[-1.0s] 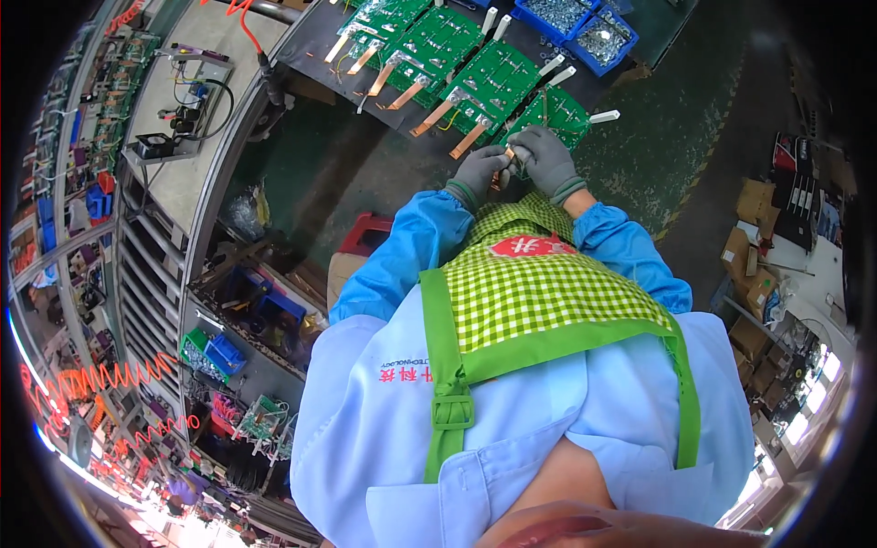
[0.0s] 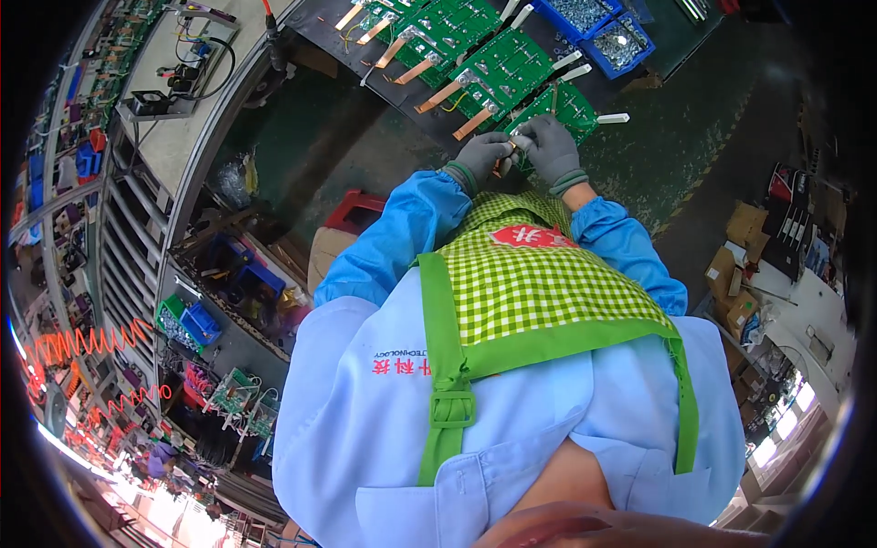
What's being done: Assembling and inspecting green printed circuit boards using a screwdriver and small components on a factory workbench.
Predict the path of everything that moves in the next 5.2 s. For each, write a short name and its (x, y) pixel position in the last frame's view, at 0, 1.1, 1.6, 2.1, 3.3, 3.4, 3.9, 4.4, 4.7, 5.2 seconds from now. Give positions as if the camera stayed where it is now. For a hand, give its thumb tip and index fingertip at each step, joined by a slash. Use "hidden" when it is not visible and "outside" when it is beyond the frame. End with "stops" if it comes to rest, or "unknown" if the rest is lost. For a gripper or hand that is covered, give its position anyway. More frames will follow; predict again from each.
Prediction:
green circuit board: (558, 114) (556, 115) (545, 126) (546, 121) (551, 122) (550, 122) (548, 125) (542, 133) (532, 141) (531, 143)
bent copper strip: (554, 99) (554, 99) (554, 99) (596, 171) (543, 179) (541, 177) (531, 181) (526, 179) stops
left hand: (510, 146)/(516, 147) (510, 142)/(516, 141) (476, 179)/(481, 170) (528, 169)/(530, 169) (526, 164)/(539, 166) (531, 165)/(541, 167) (540, 167)/(538, 174) (528, 177)/(527, 189) (519, 184)/(520, 193) (520, 185)/(520, 193)
right hand: (518, 138)/(524, 134) (520, 141)/(527, 132) (570, 129)/(573, 119) (602, 189)/(605, 183) (560, 208)/(554, 204) (552, 206)/(548, 204) (592, 148)/(599, 127) (619, 62)/(623, 52) (606, 48)/(613, 45) (586, 26)/(585, 19)

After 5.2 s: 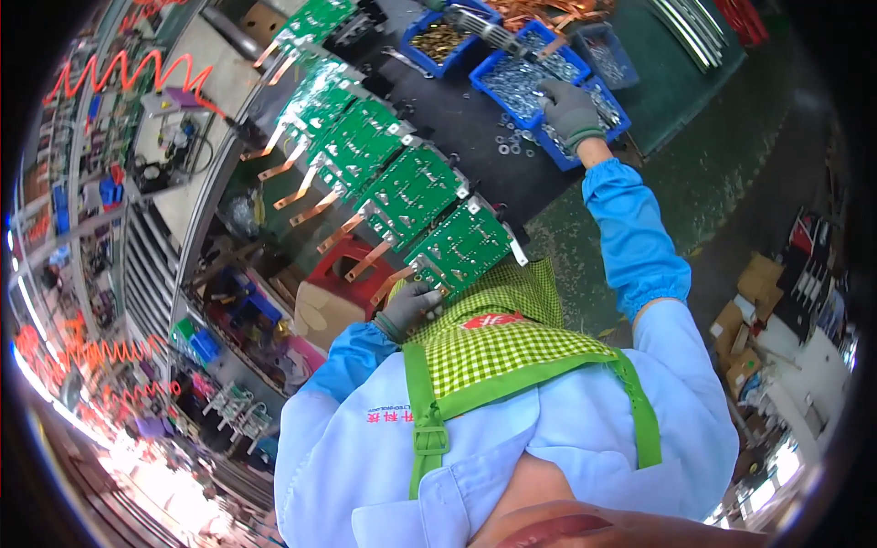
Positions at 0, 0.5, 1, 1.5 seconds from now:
green circuit board: (460, 248) (466, 243) (467, 242) (475, 232)
left hand: (438, 294)/(441, 299) (443, 291)/(447, 295) (447, 288)/(449, 293) (449, 282)/(453, 285)
right hand: (544, 102)/(545, 90) (531, 83)/(531, 80) (552, 139)/(550, 126) (450, 279)/(454, 269)

